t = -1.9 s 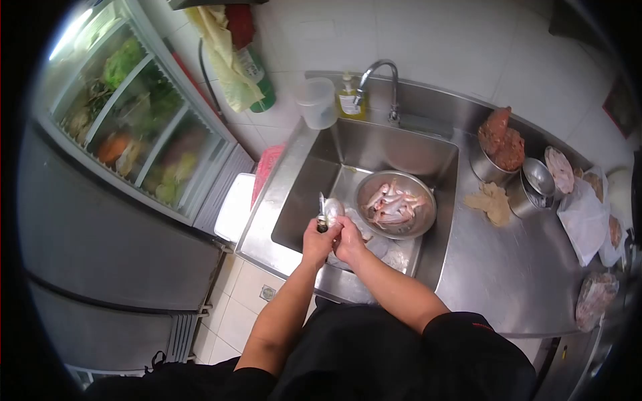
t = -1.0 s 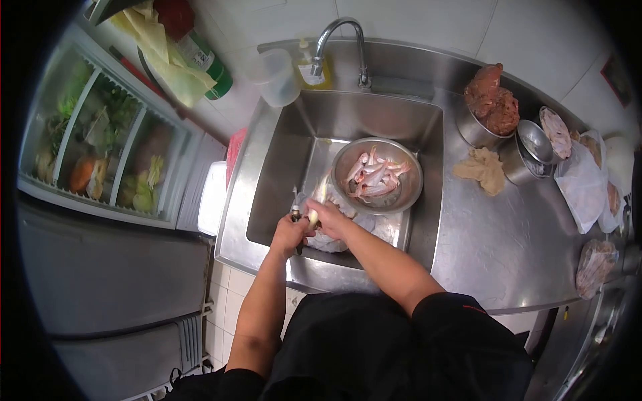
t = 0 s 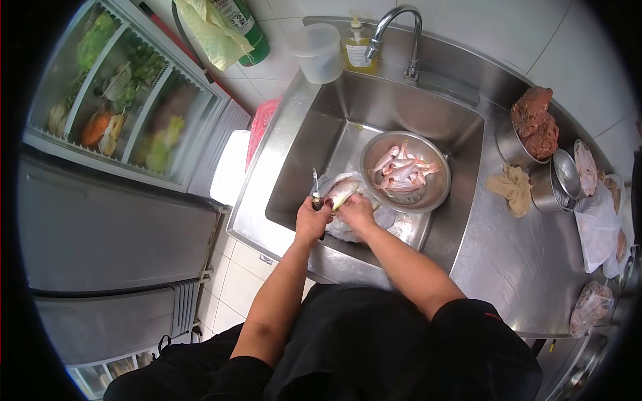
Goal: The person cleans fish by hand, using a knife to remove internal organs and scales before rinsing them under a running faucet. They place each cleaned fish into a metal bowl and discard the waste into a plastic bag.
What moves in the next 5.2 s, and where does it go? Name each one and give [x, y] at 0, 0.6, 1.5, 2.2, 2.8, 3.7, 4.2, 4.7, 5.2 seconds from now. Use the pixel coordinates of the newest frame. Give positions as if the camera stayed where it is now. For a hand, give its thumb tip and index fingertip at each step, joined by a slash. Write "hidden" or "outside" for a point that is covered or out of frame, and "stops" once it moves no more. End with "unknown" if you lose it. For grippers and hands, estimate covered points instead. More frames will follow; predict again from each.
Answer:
small silvery-pink fish: [342, 192] [346, 192] [346, 193] [345, 196] [350, 206] [334, 202] stops
right hand: [339, 205]/[341, 202] [337, 197]/[334, 206] [335, 205]/[339, 212] [330, 204]/[329, 210] [335, 211]/[334, 215] [334, 206]/[344, 197] [339, 204]/[344, 199] [341, 208]/[346, 203] [343, 205]/[340, 210]

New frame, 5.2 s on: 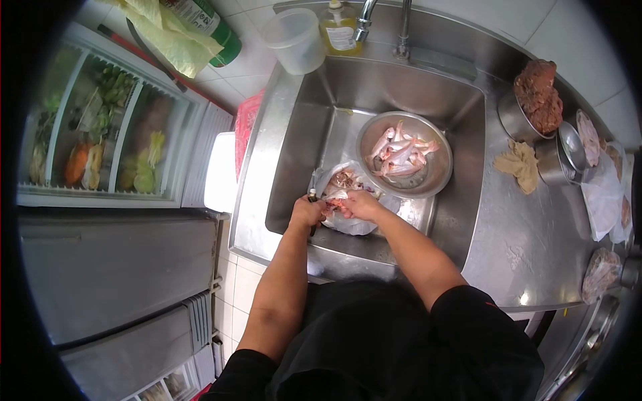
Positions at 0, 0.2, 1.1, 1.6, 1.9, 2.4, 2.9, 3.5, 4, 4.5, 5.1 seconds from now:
right hand: [345, 201]/[343, 207] [348, 200]/[348, 205] [332, 209]/[336, 200] [329, 207]/[328, 207] [330, 206]/[331, 208] [341, 203]/[344, 211] [335, 193]/[334, 187] [343, 197]/[339, 198] [339, 199]/[336, 188] [345, 198]/[341, 196] [341, 196]/[340, 197]

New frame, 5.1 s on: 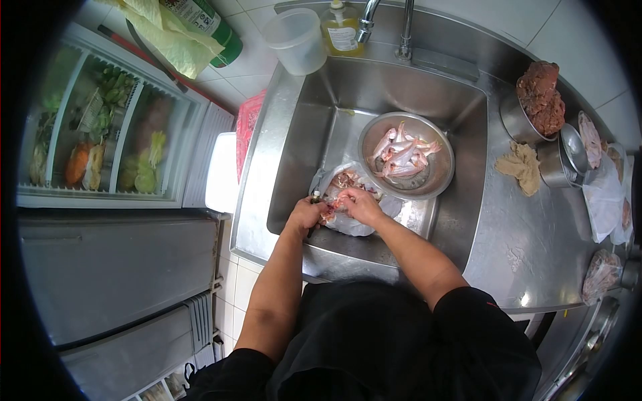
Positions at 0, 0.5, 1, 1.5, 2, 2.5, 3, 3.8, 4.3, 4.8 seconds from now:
small knife with black handle: [317, 193] [320, 196] [317, 193] [315, 194] [314, 194] [318, 196] [316, 195] [318, 197] [310, 190] [337, 162]
small silvery-pink fish: [337, 203] [334, 204] [332, 204] [334, 205] [335, 204] [332, 206] [336, 204] [334, 208] [330, 200] [388, 162]
left hand: [327, 209]/[327, 206] [329, 209]/[327, 208] [327, 206]/[323, 205] [326, 207]/[323, 207] [327, 206]/[323, 206] [328, 211]/[325, 210] [329, 208]/[326, 207] [328, 208]/[321, 208] [322, 201]/[319, 201] [352, 168]/[346, 170]
right hand: [343, 198]/[342, 198] [337, 194]/[338, 196] [337, 204]/[341, 198] [342, 202]/[344, 198] [344, 201]/[342, 198] [340, 205]/[339, 202] [344, 202]/[349, 194] [342, 207]/[344, 206] [364, 201]/[368, 197] [350, 217]/[354, 211]

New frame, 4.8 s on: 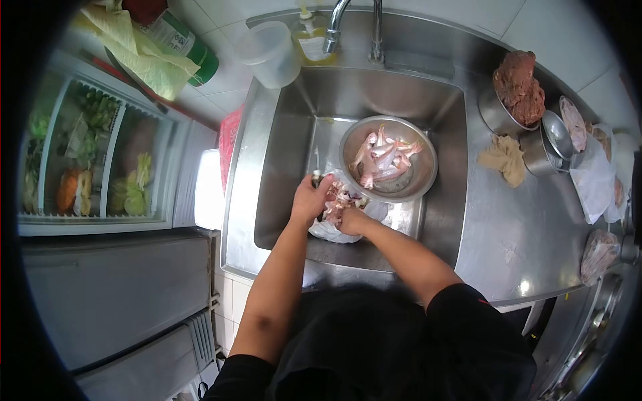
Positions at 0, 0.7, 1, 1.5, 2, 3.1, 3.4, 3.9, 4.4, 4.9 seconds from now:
small knife with black handle: [317, 172] [291, 214] [289, 214] [280, 209] [294, 198] [318, 149] [306, 153] [296, 211] [276, 198] [272, 197]
left hand: [332, 177]/[327, 180] [299, 224]/[286, 205] [294, 224]/[281, 206] [288, 219]/[273, 203] [297, 208]/[289, 204] [315, 127]/[323, 139] [310, 164]/[301, 160] [289, 231]/[283, 213] [280, 220]/[266, 204] [277, 220]/[263, 205]
right hand: [336, 225]/[340, 219] [349, 69]/[387, 56] [328, 104]/[339, 80] [310, 105]/[309, 103] [311, 92]/[311, 89] [316, 114]/[312, 118] [318, 114]/[312, 115] [337, 68]/[349, 53] [333, 148]/[332, 151] [322, 202]/[321, 197]

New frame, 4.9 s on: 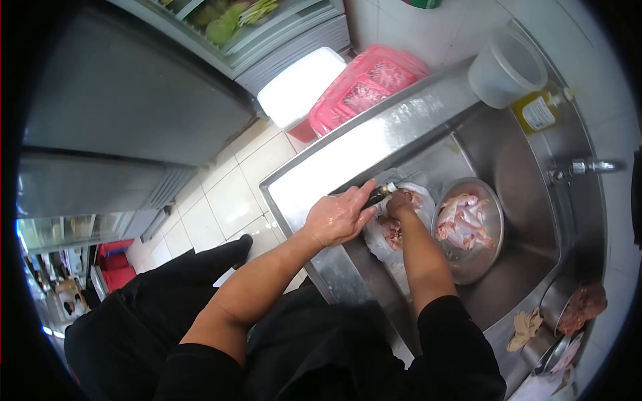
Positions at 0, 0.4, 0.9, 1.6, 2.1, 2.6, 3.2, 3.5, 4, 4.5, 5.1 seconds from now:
small knife with black handle: [389, 187] [390, 186] [389, 184] [388, 184] [387, 184] [387, 184] [388, 183] [390, 185] [394, 194] [406, 215] [408, 222]
small silvery-pink fish: hidden hidden hidden hidden hidden hidden [375, 248] [371, 242] [397, 250] [409, 249] [407, 244]
left hand: [371, 212]/[372, 182] [372, 210]/[371, 180] [370, 210]/[370, 179] [370, 210]/[368, 180] [371, 209]/[368, 179] [373, 208]/[368, 180] [373, 206]/[368, 180] [375, 207]/[371, 183] [378, 210]/[374, 191] [397, 222]/[398, 205] [395, 230]/[402, 213]
right hand: [389, 202]/[391, 195] [396, 191]/[392, 179] [395, 192]/[394, 187] [391, 205]/[394, 197] [387, 210]/[389, 196] [399, 237]/[392, 242] [375, 259]/[384, 262] [368, 253]/[377, 253] [399, 237]/[391, 239] [415, 241]/[413, 233] [412, 238]/[411, 229]

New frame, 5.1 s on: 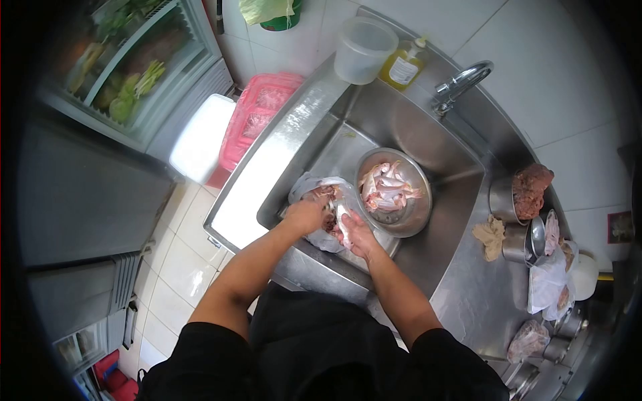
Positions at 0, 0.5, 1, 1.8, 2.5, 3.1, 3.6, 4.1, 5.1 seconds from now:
small knife with black handle: [333, 205] [339, 210] [342, 210] [333, 205] [338, 219] [333, 191] [341, 213] [340, 212] [338, 206]
small silvery-pink fish: [343, 223] [350, 220] [354, 219] [352, 218] [356, 223] [358, 197] [351, 210] stops
left hand: [326, 215]/[325, 200] [330, 217]/[332, 202] [328, 214]/[333, 199] [326, 219]/[328, 208] [327, 224]/[333, 214] [325, 205]/[322, 192] [329, 223]/[335, 208] [330, 223]/[334, 211] [330, 219]/[332, 204]
right hand: [343, 215]/[340, 210] [351, 204]/[346, 207] [356, 207]/[348, 211] [362, 201]/[351, 202] [363, 205]/[350, 206] [355, 211]/[353, 201] [346, 218]/[348, 204] [345, 226]/[348, 207] [348, 224]/[346, 211]

